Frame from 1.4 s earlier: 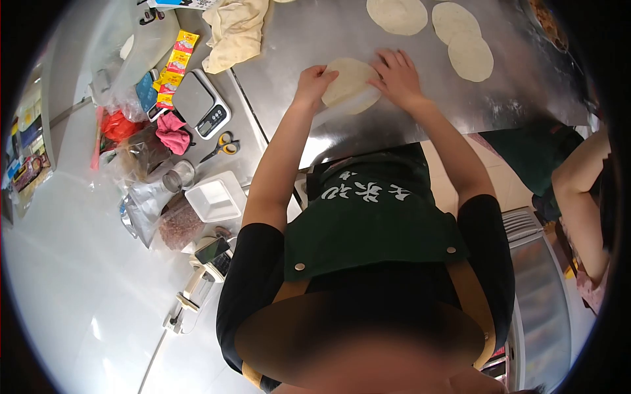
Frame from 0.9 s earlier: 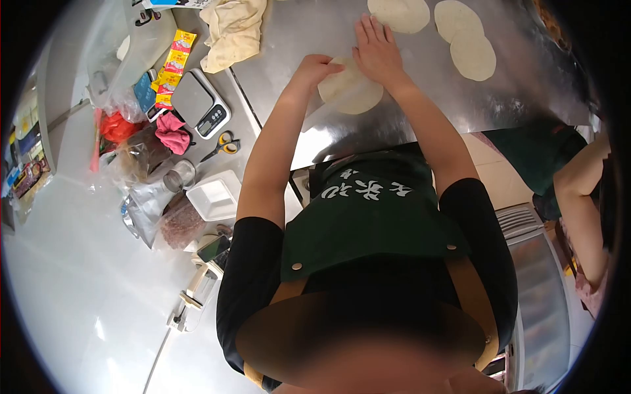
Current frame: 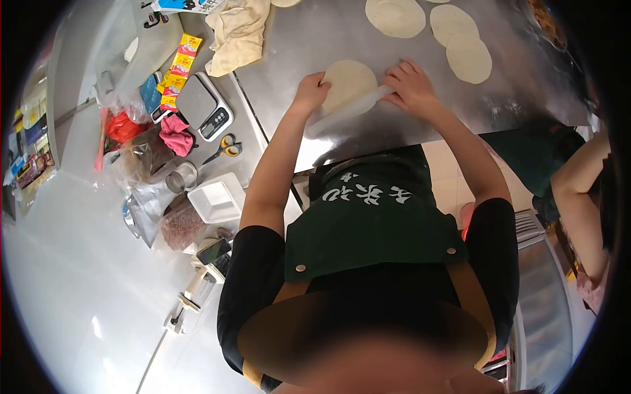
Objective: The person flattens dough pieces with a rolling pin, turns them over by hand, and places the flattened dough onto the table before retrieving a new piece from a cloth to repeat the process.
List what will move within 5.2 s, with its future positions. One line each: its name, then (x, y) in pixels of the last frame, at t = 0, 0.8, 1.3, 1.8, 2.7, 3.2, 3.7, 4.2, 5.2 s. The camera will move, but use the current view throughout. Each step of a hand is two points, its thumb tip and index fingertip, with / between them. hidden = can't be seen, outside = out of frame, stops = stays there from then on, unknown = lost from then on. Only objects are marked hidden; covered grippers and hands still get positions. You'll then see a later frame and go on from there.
white rolling pin: (363, 102) (369, 107) (387, 115) (368, 108) (389, 124) (371, 104) (369, 106) (389, 123) (375, 117)
left hand: (331, 85)/(332, 82) (339, 81)/(336, 72) (329, 94)/(327, 88) (332, 76)/(332, 76) (336, 93)/(332, 87) (337, 76)/(340, 76) (347, 82)/(345, 77) (333, 91)/(330, 84) (334, 97)/(333, 92)
right hand: (388, 96)/(386, 81) (382, 96)/(379, 76) (408, 114)/(406, 102) (376, 83)/(377, 62) (412, 127)/(412, 114) (378, 83)/(384, 63) (373, 84)/(376, 60) (407, 126)/(404, 113) (390, 112)/(390, 95)

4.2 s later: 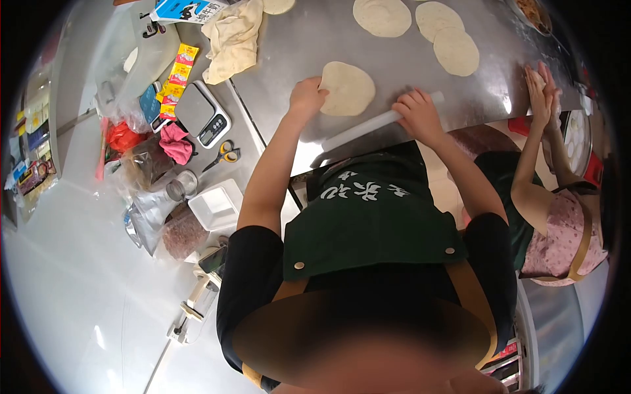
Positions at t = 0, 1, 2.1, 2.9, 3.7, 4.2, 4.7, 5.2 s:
white rolling pin: (383, 120) (368, 116) (430, 140) (409, 119) (406, 107) (405, 106) (404, 106) (401, 103)
large flat dough round: (346, 89) (343, 87) (468, 27) (477, 7) stops
small dough disc: (277, 4) (277, 4) (277, 4) (277, 4) (283, 1) (280, 6) (302, 34) (307, 64)
left hand: (327, 92)/(324, 86) (328, 98)/(327, 94) (496, 30)/(485, 29) outside outside outside (288, 31)/(286, 27) (304, 68)/(297, 64)
right hand: (401, 122)/(396, 109) (383, 110)/(382, 93) (446, 161)/(455, 153) (420, 132)/(429, 121) (408, 123)/(423, 121) (408, 123)/(420, 119) (407, 122)/(420, 121) (405, 122)/(419, 115)

